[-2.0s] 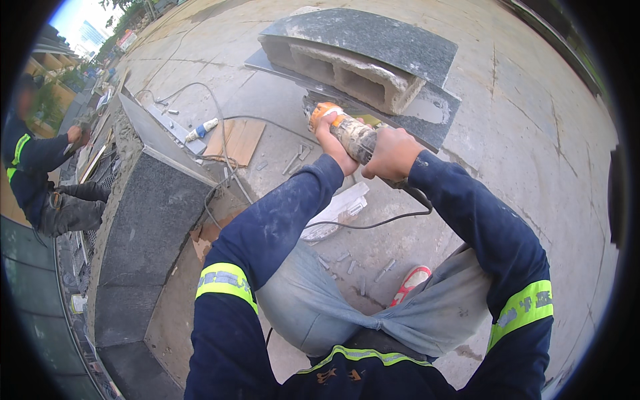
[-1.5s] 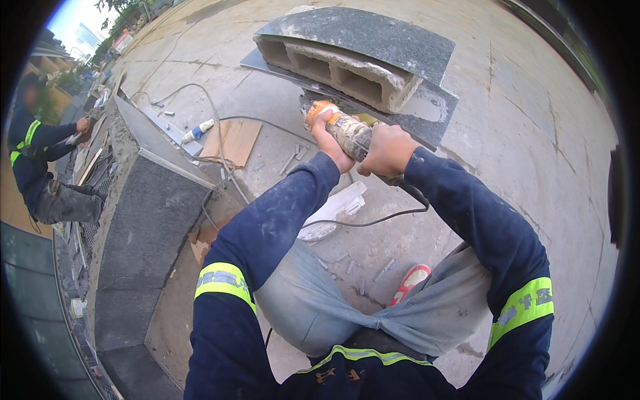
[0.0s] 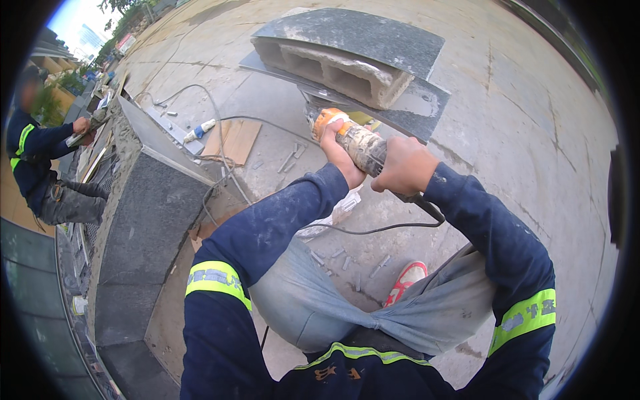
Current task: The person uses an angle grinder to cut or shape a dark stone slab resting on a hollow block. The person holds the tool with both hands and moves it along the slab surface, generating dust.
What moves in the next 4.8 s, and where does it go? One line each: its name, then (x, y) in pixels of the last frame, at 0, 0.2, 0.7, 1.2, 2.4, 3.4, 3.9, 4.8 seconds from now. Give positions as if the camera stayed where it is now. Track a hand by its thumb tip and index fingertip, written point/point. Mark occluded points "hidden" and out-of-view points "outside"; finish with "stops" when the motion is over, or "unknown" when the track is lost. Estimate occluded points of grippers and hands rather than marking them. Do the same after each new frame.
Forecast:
orange and grey corded angle grinder: (357, 142) (352, 138) (349, 127) (350, 125) (358, 142) (343, 134) (347, 133) (360, 146)
left hand: (335, 119)/(363, 126) (335, 119)/(361, 125) (329, 109)/(350, 113) (333, 105)/(351, 110) (338, 120)/(363, 125) (324, 111)/(346, 116) (327, 111)/(353, 117) (341, 122)/(366, 127)
right hand: (382, 185)/(396, 164) (377, 182)/(393, 160) (368, 164)/(381, 144) (371, 163)/(379, 136) (380, 186)/(398, 163) (364, 170)/(375, 150) (369, 173)/(382, 154) (386, 189)/(401, 165)

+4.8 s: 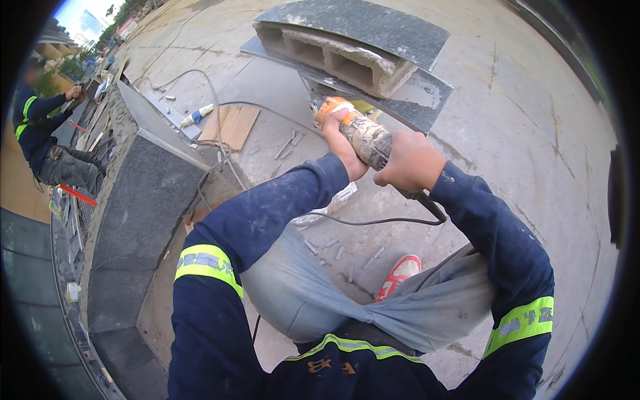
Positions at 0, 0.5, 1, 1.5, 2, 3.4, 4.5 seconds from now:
orange and grey corded angle grinder: (360, 134) (354, 128) (347, 121) (348, 121) (355, 126) (349, 122) (360, 130)
left hand: (342, 109)/(367, 116) (336, 106)/(362, 113) (329, 99)/(353, 107) (330, 99)/(354, 107) (336, 103)/(360, 111) (330, 100)/(356, 108) (340, 107)/(364, 115)
right hand: (385, 179)/(401, 156) (379, 173)/(392, 153) (368, 161)/(381, 146) (370, 160)/(382, 147) (375, 170)/(390, 154) (370, 163)/(382, 148) (381, 176)/(396, 159)

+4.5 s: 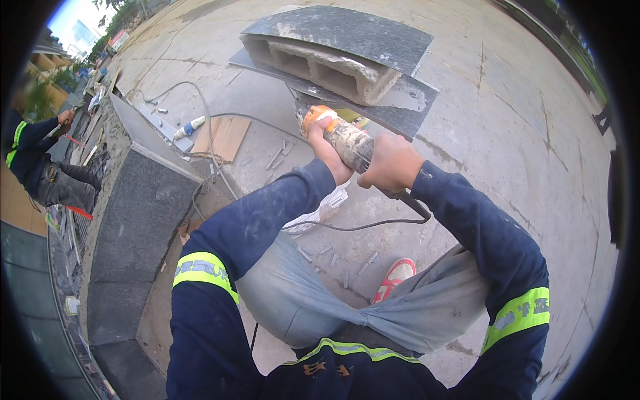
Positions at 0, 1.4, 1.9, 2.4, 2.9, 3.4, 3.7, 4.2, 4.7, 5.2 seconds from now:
right hand: (368, 183)/(383, 165) (362, 179)/(380, 162) (359, 171)/(371, 153) (364, 176)/(377, 156) (369, 185)/(387, 162) (380, 190)/(394, 171) (380, 190)/(394, 170) (367, 182)/(385, 163) (363, 171)/(375, 154) (371, 180)/(385, 163)

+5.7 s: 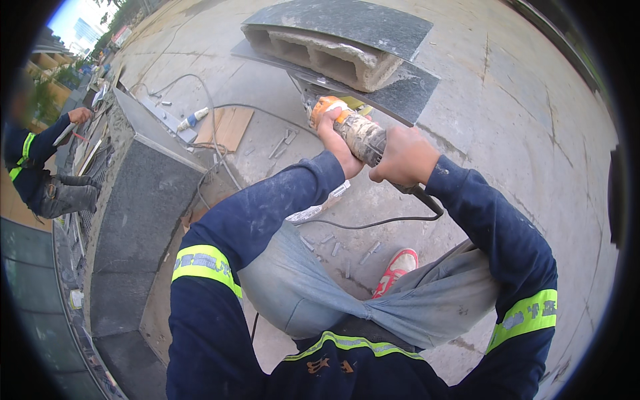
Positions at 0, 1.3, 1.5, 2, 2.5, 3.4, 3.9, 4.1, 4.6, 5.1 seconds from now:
orange and grey corded angle grinder: (357, 131) (345, 122) (343, 120) (351, 125) (358, 131) (356, 130) (346, 122) (346, 122) (352, 126) (360, 134)
left hand: (334, 107)/(361, 114) (326, 100)/(351, 106) (324, 98)/(348, 105) (331, 103)/(356, 110) (336, 107)/(363, 115) (334, 107)/(362, 116) (328, 101)/(355, 109) (327, 102)/(351, 109) (331, 105)/(359, 113) (339, 110)/(367, 119)
right hand: (381, 175)/(396, 158) (368, 163)/(381, 145) (366, 159)/(379, 142) (374, 167)/(390, 148) (381, 176)/(397, 157) (377, 177)/(395, 154) (369, 163)/(380, 143) (364, 164)/(383, 142) (376, 168)/(390, 150) (383, 178)/(398, 158)

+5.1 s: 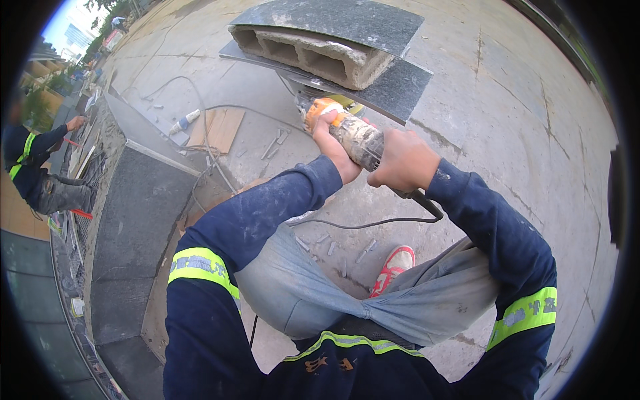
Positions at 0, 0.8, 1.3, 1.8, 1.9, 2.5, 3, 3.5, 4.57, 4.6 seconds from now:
orange and grey corded angle grinder: (353, 134) (355, 136) (343, 126) (342, 123) (342, 126) (355, 135) (361, 139) (351, 131) stops
left hand: (331, 110)/(360, 118) (332, 112)/(362, 120) (323, 105)/(350, 111) (322, 102)/(347, 109) (323, 103)/(349, 110) (333, 111)/(361, 118) (340, 115)/(367, 121) (330, 108)/(356, 114) stops
right hand: (377, 178)/(392, 157) (380, 181)/(396, 162) (369, 169)/(383, 150) (362, 168)/(382, 145) (367, 169)/(381, 148) (378, 183)/(396, 157) (387, 188)/(403, 165) (376, 176)/(390, 156) stops

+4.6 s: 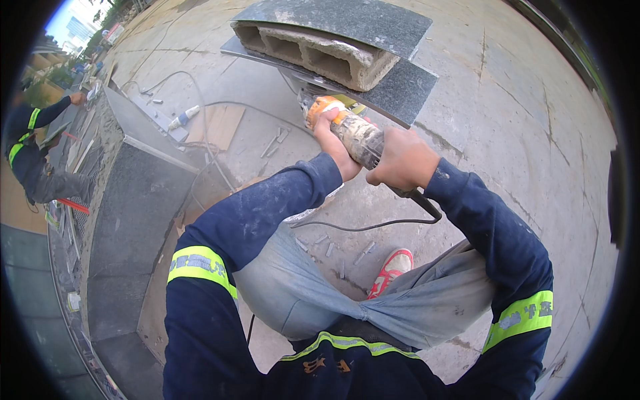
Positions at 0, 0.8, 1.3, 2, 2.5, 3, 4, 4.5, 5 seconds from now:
orange and grey corded angle grinder: (352, 131) (364, 138) (366, 140) (353, 128) (355, 129) (363, 136) (365, 138) (355, 131) (362, 135)
left hand: (332, 109)/(358, 115) (342, 112)/(369, 120) (343, 114)/(370, 122) (333, 106)/(359, 112) (334, 106)/(360, 112) (341, 113)/(367, 119) (343, 114)/(371, 122) (335, 108)/(362, 115) (340, 110)/(366, 118)
right hand: (375, 179)/(394, 156) (390, 188)/(405, 166) (391, 190)/(407, 168) (376, 176)/(393, 155) (377, 175)/(394, 155) (388, 185)/(404, 164) (390, 186)/(405, 166) (377, 177)/(394, 155) (385, 182)/(400, 161)

